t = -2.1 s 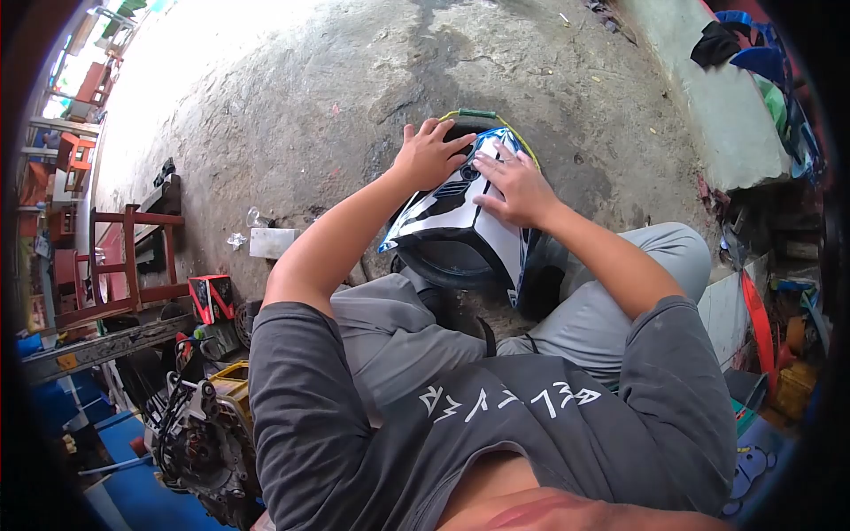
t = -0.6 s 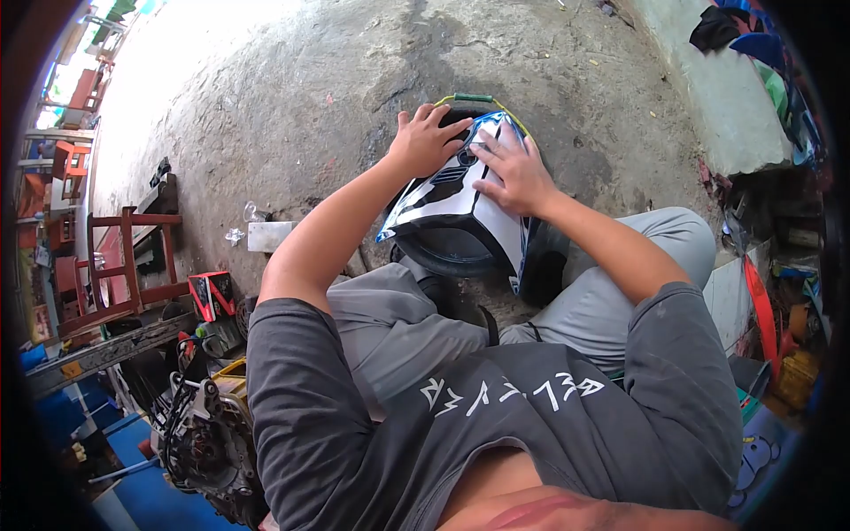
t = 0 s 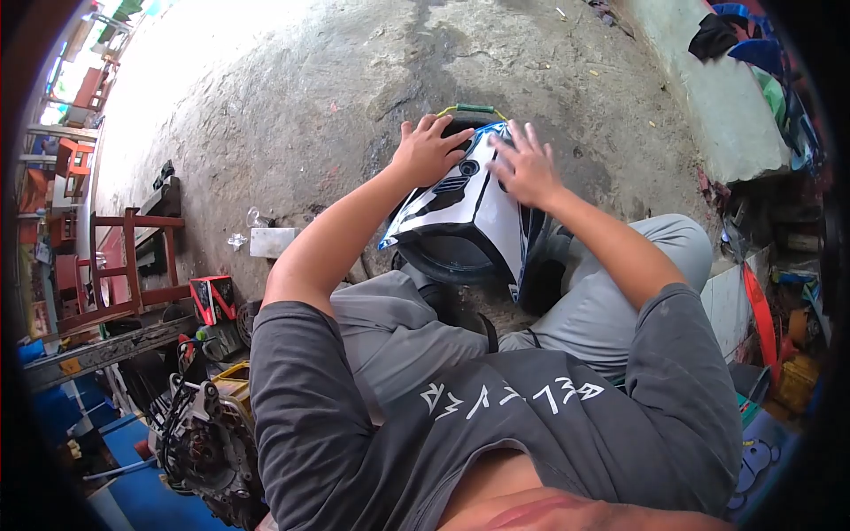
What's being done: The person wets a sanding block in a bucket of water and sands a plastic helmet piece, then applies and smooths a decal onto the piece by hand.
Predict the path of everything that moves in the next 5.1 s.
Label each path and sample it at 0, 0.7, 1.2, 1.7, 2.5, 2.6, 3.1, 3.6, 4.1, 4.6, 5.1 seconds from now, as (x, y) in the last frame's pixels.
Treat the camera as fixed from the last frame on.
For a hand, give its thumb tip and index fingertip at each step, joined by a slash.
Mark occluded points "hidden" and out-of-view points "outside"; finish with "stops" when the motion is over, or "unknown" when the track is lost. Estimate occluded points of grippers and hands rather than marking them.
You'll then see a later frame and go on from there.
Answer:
left hand: (461, 154)/(472, 132) (462, 151)/(457, 120) (458, 147)/(449, 121) (463, 151)/(452, 139) (460, 155)/(445, 138) (460, 155)/(445, 137) (463, 154)/(472, 131) (461, 157)/(477, 138) stops
right hand: (487, 164)/(491, 138) (488, 183)/(486, 148) (489, 169)/(496, 136) (484, 179)/(489, 144) (491, 172)/(493, 149) (481, 193)/(479, 167) (489, 179)/(481, 161) (509, 159)/(495, 146) (503, 165)/(486, 155) (501, 172)/(482, 160) (516, 155)/(501, 142)

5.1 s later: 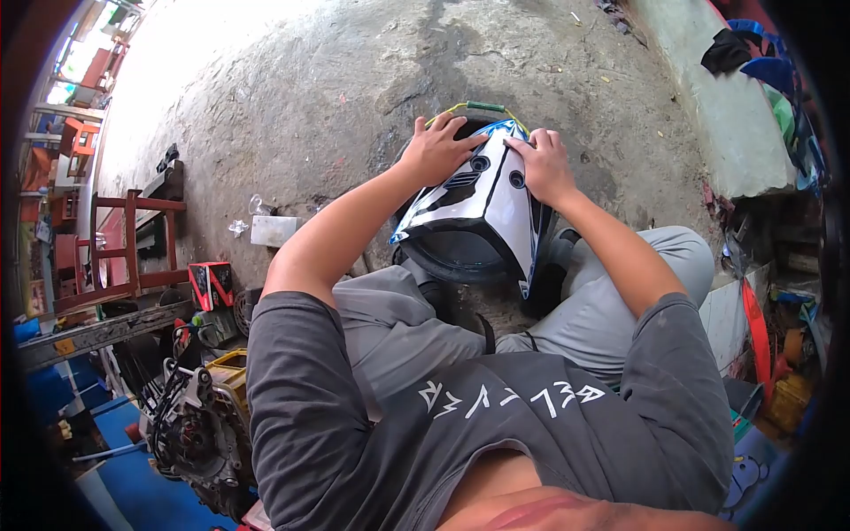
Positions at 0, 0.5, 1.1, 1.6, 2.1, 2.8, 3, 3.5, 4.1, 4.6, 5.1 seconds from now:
right hand: (524, 156)/(510, 143) (515, 171)/(497, 152) (514, 166)/(501, 149) (509, 157)/(508, 142) (505, 172)/(494, 162) (523, 155)/(510, 139) (505, 175)/(489, 161) (511, 168)/(496, 154) (510, 163)/(498, 152) (501, 175)/(487, 166) (518, 157)/(506, 149)

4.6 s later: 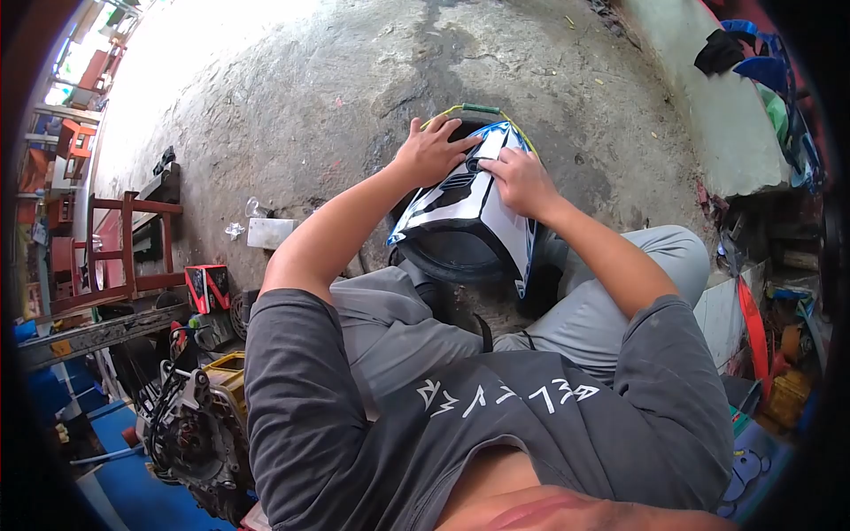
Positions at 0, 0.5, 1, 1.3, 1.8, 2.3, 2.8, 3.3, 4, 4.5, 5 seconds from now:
small dark sanding block: hidden hidden hidden hidden hidden hidden hidden hidden (541, 121) (503, 157) (517, 139)
left hand: (463, 156)/(480, 138) (463, 157)/(480, 139) (462, 157)/(480, 139) (463, 157)/(481, 139) (463, 157)/(480, 139) (463, 157)/(480, 140) (462, 158)/(480, 140) (464, 157)/(481, 138) (481, 178)/(477, 139) (479, 185)/(478, 138) (465, 192)/(460, 143)
right hand: (496, 175)/(483, 167) (513, 158)/(501, 150) (512, 159)/(500, 147) (512, 160)/(502, 149) (521, 150)/(509, 140) (496, 178)/(481, 172) (519, 156)/(504, 148) (516, 161)/(498, 150) (559, 118)/(541, 118) (502, 159)/(494, 157) (502, 147)/(509, 145)

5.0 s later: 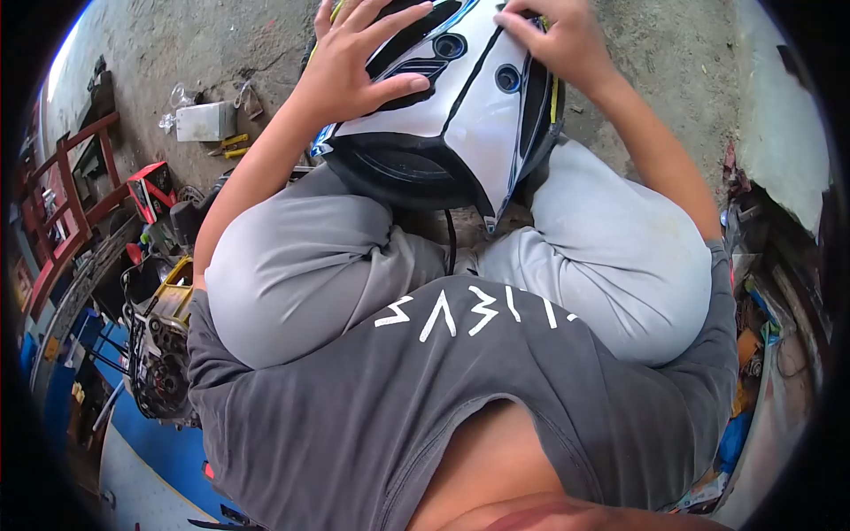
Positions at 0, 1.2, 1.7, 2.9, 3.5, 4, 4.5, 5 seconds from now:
small dark sanding block: (529, 20) hidden hidden hidden hidden hidden (430, 16) (445, 1)
left hand: (420, 90)/(422, 10) (431, 105)/(447, 56) (430, 99)/(438, 38) (412, 167)/(432, 85) (409, 161)/(436, 96) (409, 158)/(429, 103) stops
right hand: (499, 27)/(512, 25) (502, 67)/(498, 25) (490, 128)/(467, 77) (487, 112)/(466, 52) (467, 92)/(452, 35) (462, 49)/(454, 23) (446, 63)/(422, 41) (465, 44)/(446, 24)

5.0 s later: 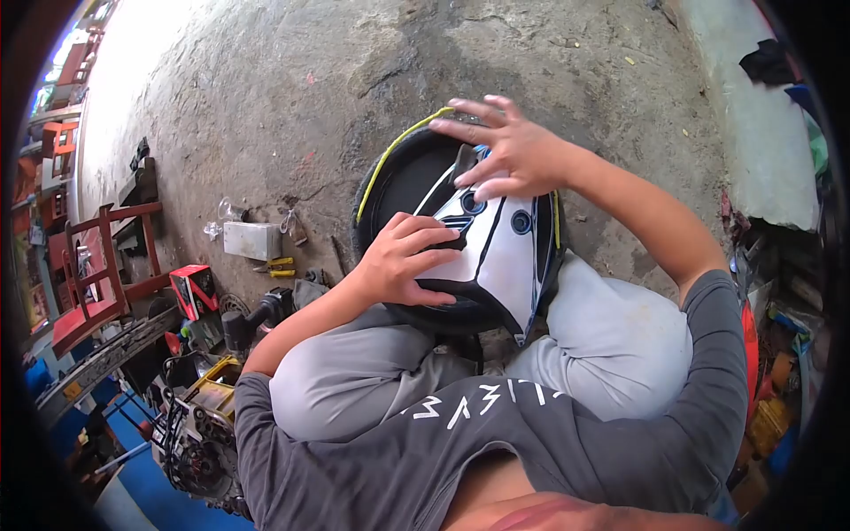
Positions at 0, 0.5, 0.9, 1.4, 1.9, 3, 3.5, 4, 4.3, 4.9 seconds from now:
white, black and blue plastic helmet piece: (485, 244) (485, 245) (485, 244) (484, 243) (486, 243) (484, 247) (484, 245) (485, 254) (482, 260) (484, 268)
small dark sanding block: (465, 161) (480, 152) (483, 149) (472, 169) (459, 183) (457, 179) (465, 166) (495, 166) (517, 166) (566, 167)
right hand: (484, 199)/(467, 180) (497, 188)/(479, 170) (488, 188)/(477, 174) (477, 206)/(465, 190) (466, 216)/(455, 205) (467, 209)/(459, 197) (470, 191)/(459, 184) (464, 190)/(455, 181) (490, 167)/(480, 165) (581, 177)/(564, 155)

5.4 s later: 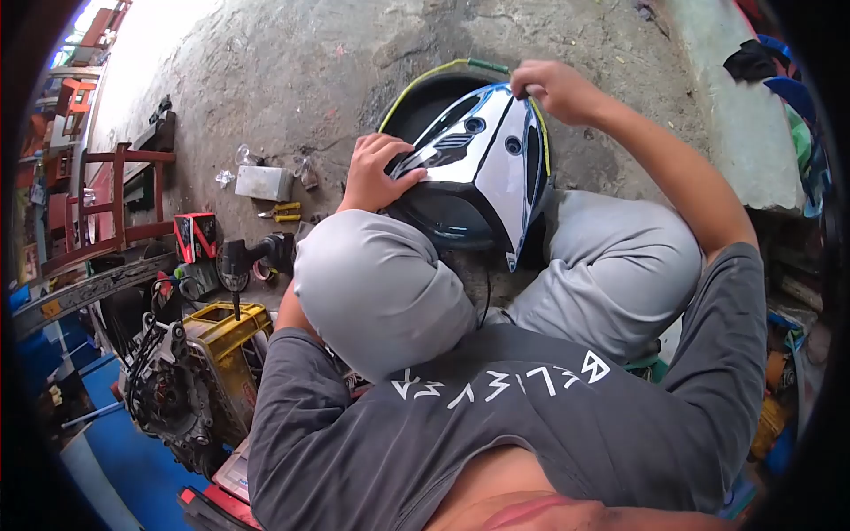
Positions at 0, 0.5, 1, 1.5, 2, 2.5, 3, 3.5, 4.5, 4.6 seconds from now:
small dark sanding block: (523, 93) (466, 110) (466, 109) (454, 118) (446, 122) (441, 126) (466, 111) (477, 98) (458, 107) (476, 98)
left hand: (422, 170)/(410, 150) (417, 170)/(412, 151) (413, 167)/(409, 153) (402, 155)/(382, 117) (383, 160)/(364, 143) (399, 160)/(361, 128) (401, 161)/(362, 129) (401, 162)/(361, 128) (423, 204)/(475, 176) (421, 199)/(473, 176)
right hand: (534, 90)/(519, 92) (474, 104)/(459, 112) (469, 110)/(459, 110) (457, 115)/(449, 78) (449, 119)/(443, 90) (443, 125)/(435, 100) (469, 109)/(452, 89) (485, 96)/(484, 43) (463, 107)/(473, 45) (481, 98)/(494, 36)

